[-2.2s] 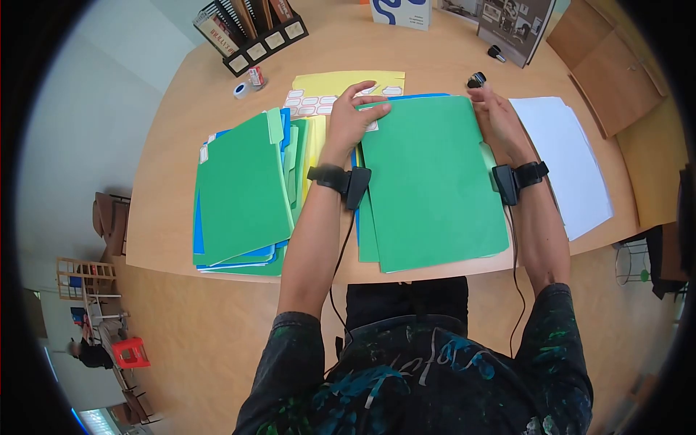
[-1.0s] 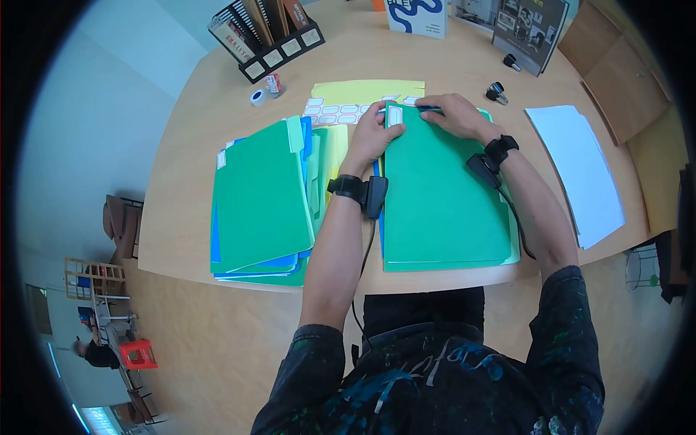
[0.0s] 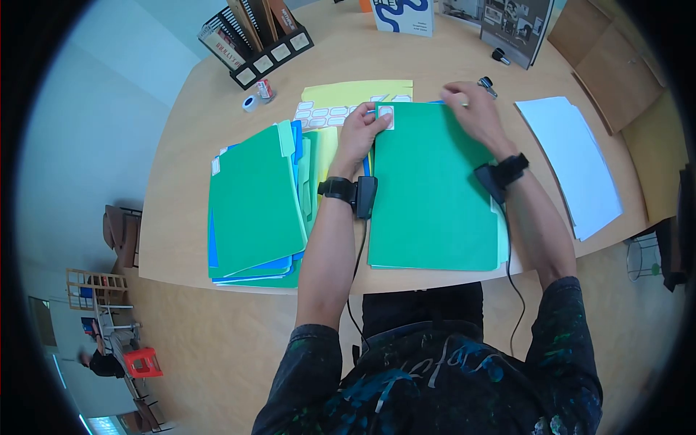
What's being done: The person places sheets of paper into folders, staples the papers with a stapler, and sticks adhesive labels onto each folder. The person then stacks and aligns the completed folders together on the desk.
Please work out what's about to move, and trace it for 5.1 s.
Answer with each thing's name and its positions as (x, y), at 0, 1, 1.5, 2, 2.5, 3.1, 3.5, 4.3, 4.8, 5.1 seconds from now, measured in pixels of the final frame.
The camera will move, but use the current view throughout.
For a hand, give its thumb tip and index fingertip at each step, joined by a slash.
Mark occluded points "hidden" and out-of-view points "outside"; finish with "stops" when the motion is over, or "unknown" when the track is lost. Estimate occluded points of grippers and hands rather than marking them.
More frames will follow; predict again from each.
green folder with white label: (434, 185) (329, 123) (260, 192) (243, 203) stops
green folder with white label: (438, 187) (438, 187) (438, 187) (438, 187) (440, 187) (436, 182) (434, 177) (446, 187) (404, 187) (392, 188)
left hand: (390, 117)/(387, 109) (252, 70)/(256, 69) (219, 168)/(209, 160) (316, 85)/(319, 89) (385, 113)/(379, 112) (381, 111)/(376, 103) (374, 109)/(371, 102) (364, 99)/(375, 101) (339, 108)/(350, 105) (329, 109)/(341, 105)
right hand: (445, 96)/(447, 90) (472, 110)/(472, 115) (470, 115)/(471, 116) (470, 114)/(471, 117) (471, 115)/(471, 118) (474, 111)/(475, 107) (478, 106)/(473, 106) (477, 116)/(474, 118) (523, 113)/(534, 116) (540, 107)/(544, 109)

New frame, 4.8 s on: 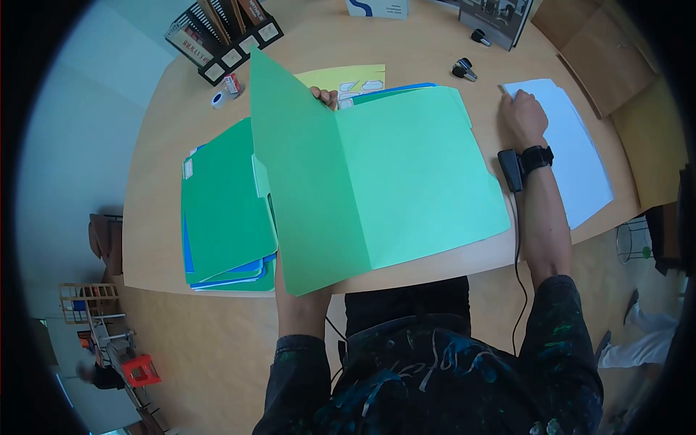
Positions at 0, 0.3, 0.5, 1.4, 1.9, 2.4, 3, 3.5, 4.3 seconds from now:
green folder with white label: (375, 179) (363, 181) (361, 181) (337, 182) (342, 182) stops
white paper sheets: (562, 152) (563, 143) (552, 124) (420, 149) (416, 173) stops
small black stapler: (463, 70) (463, 70) (463, 70) (463, 70) (463, 70) (463, 70) (449, 55) (358, 78) (485, 63)
left hand: (303, 98)/(316, 94) (293, 101)/(307, 95) (295, 101)/(307, 95) (301, 203)/(314, 194) (300, 235)/(310, 222) (291, 122)/(308, 110) (302, 103)/(311, 99) (310, 100)/(312, 100) (308, 100)/(314, 99)
right hand: (505, 96)/(518, 98) (524, 88)/(529, 91) (528, 82)/(535, 80) (430, 174)/(426, 119) (440, 209)/(403, 149) (434, 168)/(414, 112) (433, 64)/(446, 60) (356, 95)/(362, 78) (468, 61)/(482, 62)

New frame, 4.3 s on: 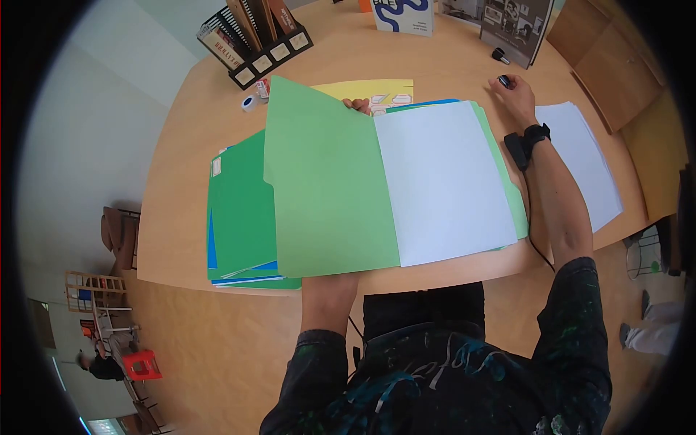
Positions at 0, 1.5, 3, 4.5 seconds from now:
green folder with white label: (376, 187) (452, 176) (448, 182) (416, 156)
left hand: (343, 109)/(349, 108) (394, 125)/(373, 115) (396, 127)/(382, 108) (360, 103)/(360, 98)
right hand: (490, 79)/(502, 80) (477, 127)/(478, 124) (447, 106)/(443, 98) (470, 121)/(469, 120)

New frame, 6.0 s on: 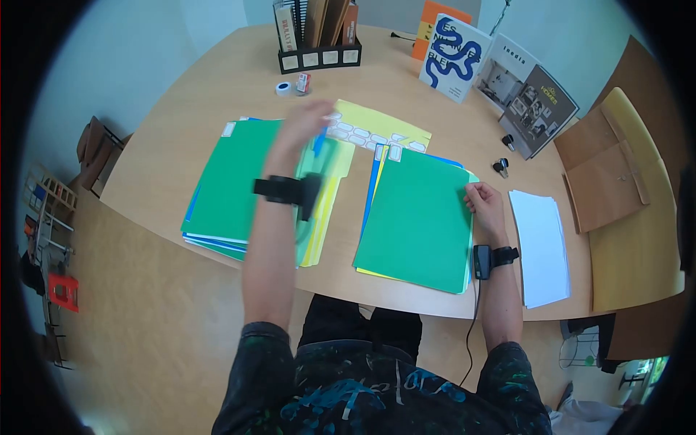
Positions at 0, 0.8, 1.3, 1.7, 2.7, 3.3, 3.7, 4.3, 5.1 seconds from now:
green folder with white label: (416, 220) (420, 219) (424, 219) (427, 218) (427, 230) (426, 228) (424, 226) (384, 226) (382, 223)
left hand: (331, 109)/(331, 108) (388, 153)/(386, 139) (392, 153)/(384, 137) (403, 151)/(400, 145) (408, 158)/(405, 151) (417, 155)/(412, 149) (397, 140)/(401, 146) (376, 145)/(384, 141) (384, 155)/(391, 152)
right hand: (468, 185)/(465, 191) (466, 187)/(463, 191) (466, 186)/(463, 191) (471, 184)/(469, 185) (479, 183)/(477, 190) (478, 184)/(475, 189) (475, 202)/(477, 207) (515, 204)/(519, 209) (522, 203)/(526, 209)

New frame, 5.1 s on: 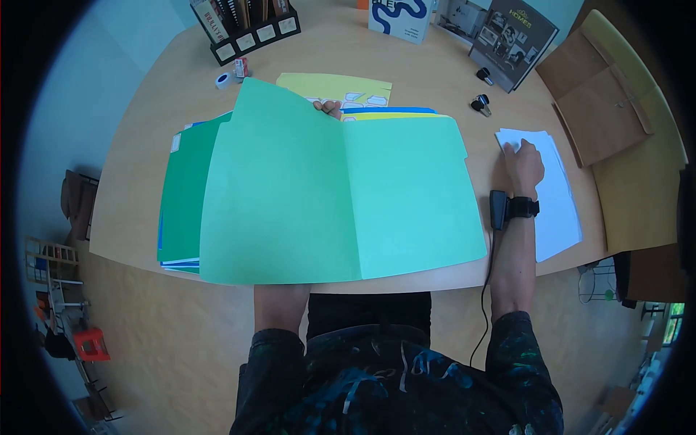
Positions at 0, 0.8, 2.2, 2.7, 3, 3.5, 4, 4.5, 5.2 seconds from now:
green folder with white label: (351, 198) (347, 197) (332, 199) (333, 198) (337, 196) stops
white paper sheets: (546, 190) (524, 133) (398, 197) (401, 194) (408, 194) stops
small black stapler: (481, 104) (481, 104) (481, 104) (481, 104) (481, 104) (483, 98) (356, 106) (481, 95) (484, 103)
left hand: (333, 122)/(342, 116) (330, 124)/(339, 118) (310, 126)/(318, 121) (310, 118)/(319, 114) (329, 111)/(337, 108) (322, 105)/(330, 102) (320, 103)/(327, 100) (322, 103)/(328, 101) (339, 97)/(345, 96)
right hand: (513, 142)/(519, 148) (521, 113)/(521, 117) (405, 222)/(392, 164) (409, 216)/(390, 161) (447, 129)/(458, 98) (470, 98)/(485, 94) (358, 127)/(358, 104) (464, 93)/(472, 93) (476, 102)/(491, 98)

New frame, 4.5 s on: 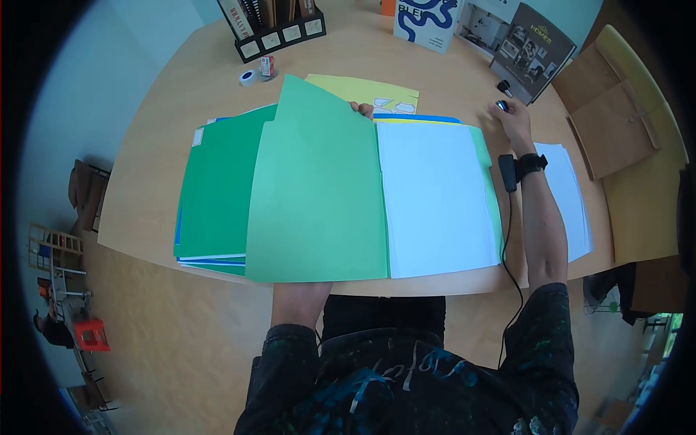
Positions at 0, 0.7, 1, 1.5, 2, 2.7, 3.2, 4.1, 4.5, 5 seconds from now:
green folder with white label: (370, 198) (372, 198) (372, 198) (375, 197) (451, 192) (431, 205) (428, 201) (422, 165) (296, 95) (232, 176)
left hand: (360, 107)/(365, 105) (378, 102)/(381, 101) (376, 106)/(378, 105) (383, 108)/(383, 108) (393, 117)/(387, 109) (389, 140)/(377, 122) (386, 131)/(379, 120) (365, 113)/(363, 109) (188, 96)/(191, 92) (180, 151)/(180, 149)
right hand: (487, 105)/(494, 104) (498, 114)/(511, 110) (469, 170)/(467, 141) (456, 207)/(452, 158) (467, 198)/(463, 160) (463, 119)/(460, 112) (407, 121)/(404, 103) (502, 118)/(488, 119) (471, 144)/(478, 132) (465, 151)/(475, 133)

